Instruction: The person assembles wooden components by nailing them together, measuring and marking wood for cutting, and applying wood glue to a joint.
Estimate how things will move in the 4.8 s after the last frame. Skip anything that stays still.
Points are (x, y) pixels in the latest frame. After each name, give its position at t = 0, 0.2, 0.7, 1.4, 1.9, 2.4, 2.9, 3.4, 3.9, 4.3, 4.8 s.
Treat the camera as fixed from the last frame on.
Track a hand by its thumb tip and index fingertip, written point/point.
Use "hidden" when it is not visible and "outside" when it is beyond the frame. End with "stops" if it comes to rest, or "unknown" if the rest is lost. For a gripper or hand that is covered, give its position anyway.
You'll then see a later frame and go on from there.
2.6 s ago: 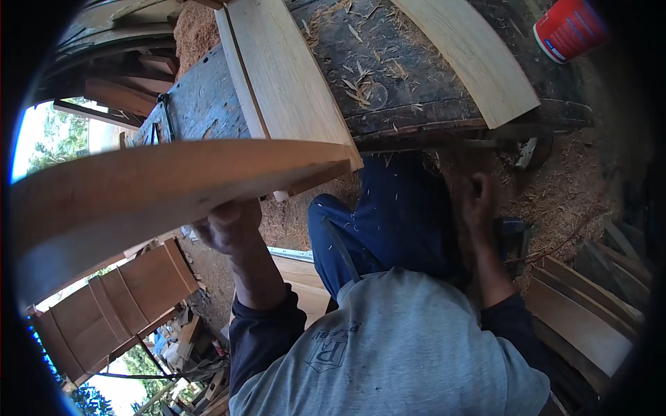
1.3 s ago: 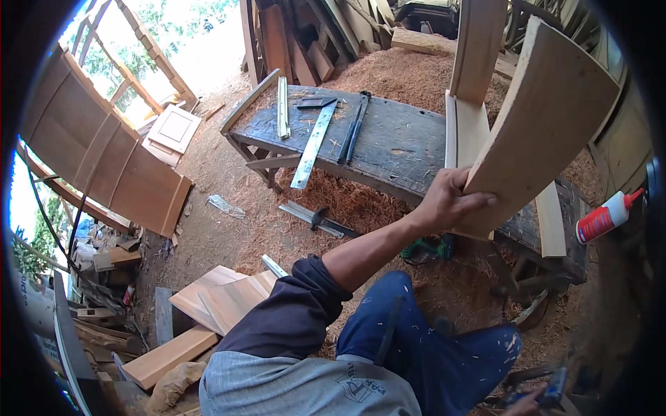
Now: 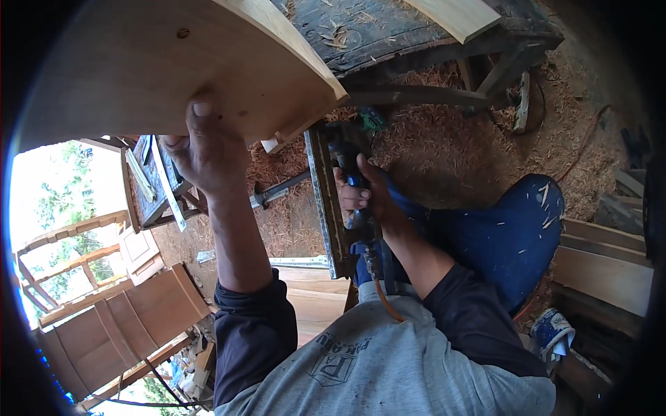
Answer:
U-shaped wooden frame assembly: (198, 62) (200, 64) (202, 67) (203, 71) (215, 66) (219, 66) (217, 64) (236, 72) (273, 83) (269, 91) (270, 96)
left hand: (188, 109)/(187, 92) (186, 112)/(184, 97) (175, 122)/(178, 103) (188, 118)/(174, 101) (189, 115)/(185, 98) (185, 123)/(184, 104) (190, 113)/(189, 99) (179, 124)/(175, 114) (168, 164)/(178, 122) (169, 162)/(170, 137) (160, 169)/(170, 129)
right hand: (363, 156)/(332, 168) (356, 151)/(332, 170) (355, 157)/(324, 168) (354, 157)/(325, 172) (367, 151)/(333, 165) (370, 146)/(339, 157) (376, 151)/(343, 166) (365, 150)/(334, 162) (366, 168)/(336, 186) (368, 172)/(341, 188) (365, 170)/(339, 175)

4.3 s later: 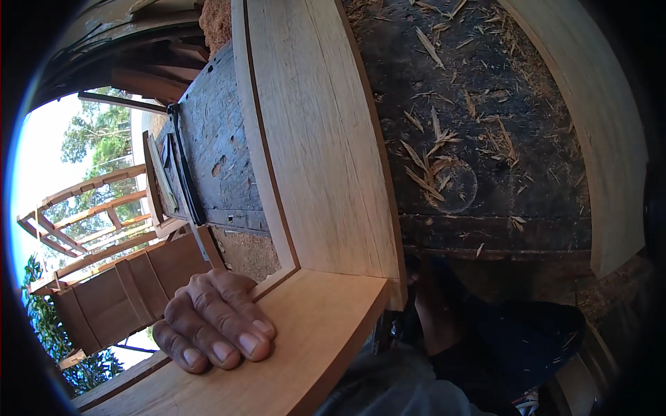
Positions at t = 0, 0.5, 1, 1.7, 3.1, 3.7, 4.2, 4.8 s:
U-shaped wooden frame assembly: (317, 198) (327, 219) (320, 164) (315, 159) (333, 172) (80, 308) (51, 141) (191, 220)
blue and grey pneumatic nail gun: (393, 322) (392, 286) (394, 267) (392, 275) (388, 270) (433, 247) hidden hidden
left hand: (192, 356)/(187, 362) (184, 360)/(178, 342) (161, 305)/(151, 244) (144, 304)/(148, 242) (166, 311)/(146, 243) (259, 302)/(253, 287) (319, 275)/(276, 201) (224, 248)/(205, 203)
right hand: (423, 253)/(388, 263) (420, 243)/(389, 241) (427, 240)/(393, 234) (422, 247)/(385, 237) (419, 247)/(376, 236) (462, 227)/(434, 246) unknown

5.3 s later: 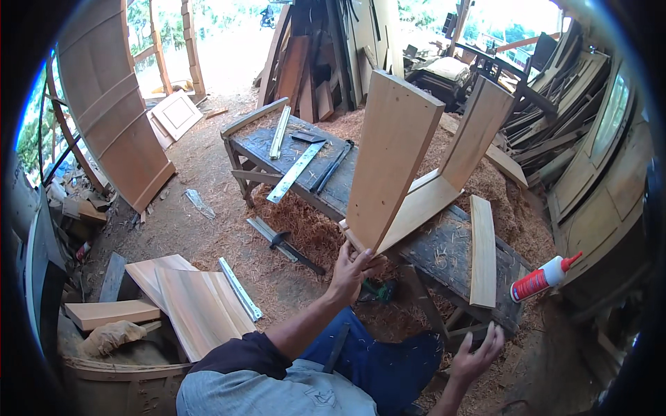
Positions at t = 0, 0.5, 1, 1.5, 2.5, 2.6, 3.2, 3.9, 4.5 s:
U-shaped wooden frame assembly: (414, 208) (410, 205) (397, 205) (387, 201) stops
short pale wooden plank: (483, 250) (482, 257) (459, 289) (406, 262) (402, 228) (404, 227) (404, 225) (401, 227) (396, 227)
left hand: (369, 250)/(361, 237) (360, 245)/(361, 229) (345, 233)/(351, 222) (332, 252)/(344, 251) (343, 244)/(339, 234) (345, 245)/(341, 235) (363, 263)/(347, 236) stops
right hand: (471, 335)/(494, 324) (466, 301)/(488, 284) (455, 315)/(463, 302) (384, 285)/(393, 272) (375, 244)/(377, 243) (377, 245)/(379, 244) (386, 248)/(382, 251) (458, 264)/(458, 253) (354, 210)/(358, 216)

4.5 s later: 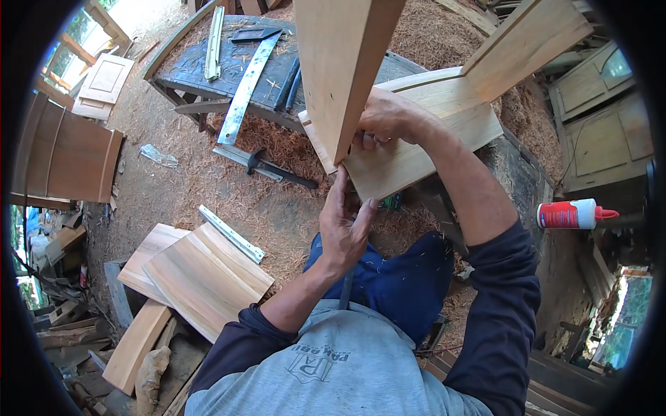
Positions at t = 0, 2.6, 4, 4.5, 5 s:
short pale wooden plank: (421, 156) (433, 177) outside (547, 394) (562, 369)
left hand: (372, 201)/(343, 165) (389, 232)/(380, 218) (276, 309)/(262, 305) (498, 302)/(495, 283) (585, 263)/(583, 261)

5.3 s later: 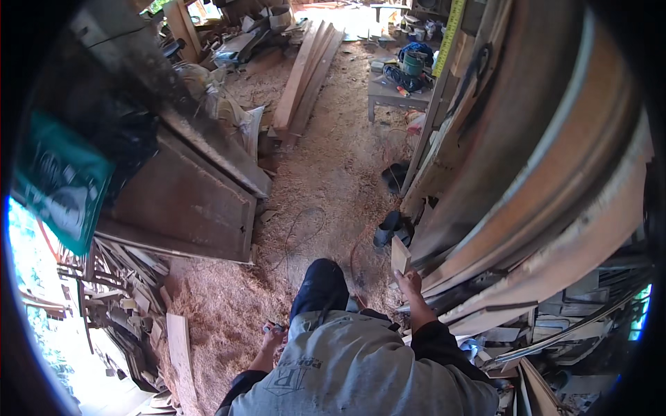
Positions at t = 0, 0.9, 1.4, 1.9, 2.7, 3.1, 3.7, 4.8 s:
short pale wooden plank: (401, 257) (391, 123) (377, 87) (370, 69) (373, 27) (367, 14) (367, 5) (352, 7)
left hand: (285, 333)/(282, 329) (312, 96)/(309, 105) (296, 105)/(293, 111) (316, 30)/(315, 31) (322, 24)/(320, 27) (327, 16)/(324, 18) outside outside/(315, 0)
right hand: (396, 275)/(402, 274) (388, 126)/(394, 128) (377, 88)/(380, 93) (371, 73)/(374, 76) (373, 27)/(378, 29) (365, 13)/(370, 15) (366, 5)/(368, 7) (354, 8)/(356, 8)

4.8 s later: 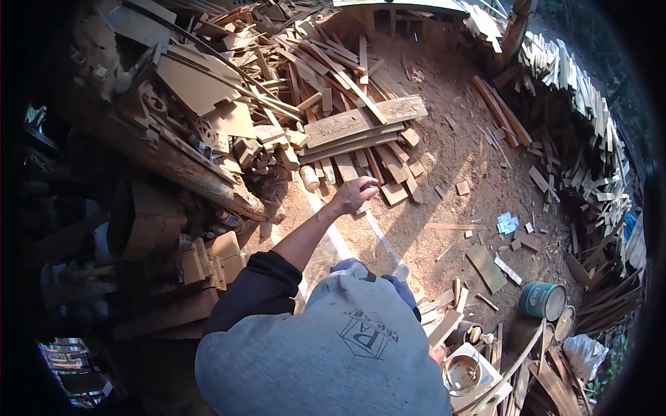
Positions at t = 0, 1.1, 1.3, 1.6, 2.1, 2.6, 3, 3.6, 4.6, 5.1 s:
short pale wooden plank: (443, 330) (498, 142) (483, 109) (466, 64) (433, 37) (431, 11) (394, 8) outside outside outside
left hand: (377, 194)/(378, 186) (414, 101)/(409, 102) (381, 119)/(375, 125) (374, 81)/(369, 88) (295, 28)/(291, 37) (228, 32)/(227, 39) (191, 36)/(193, 40) (161, 67)/(160, 75) outside unknown
right hand: (428, 347)/(432, 349) (501, 148)/(502, 149) (486, 112)/(490, 116) (469, 64)/(472, 65) (437, 37)/(440, 37) (438, 12)/(445, 13) (403, 7)/(408, 6) outside outside outside

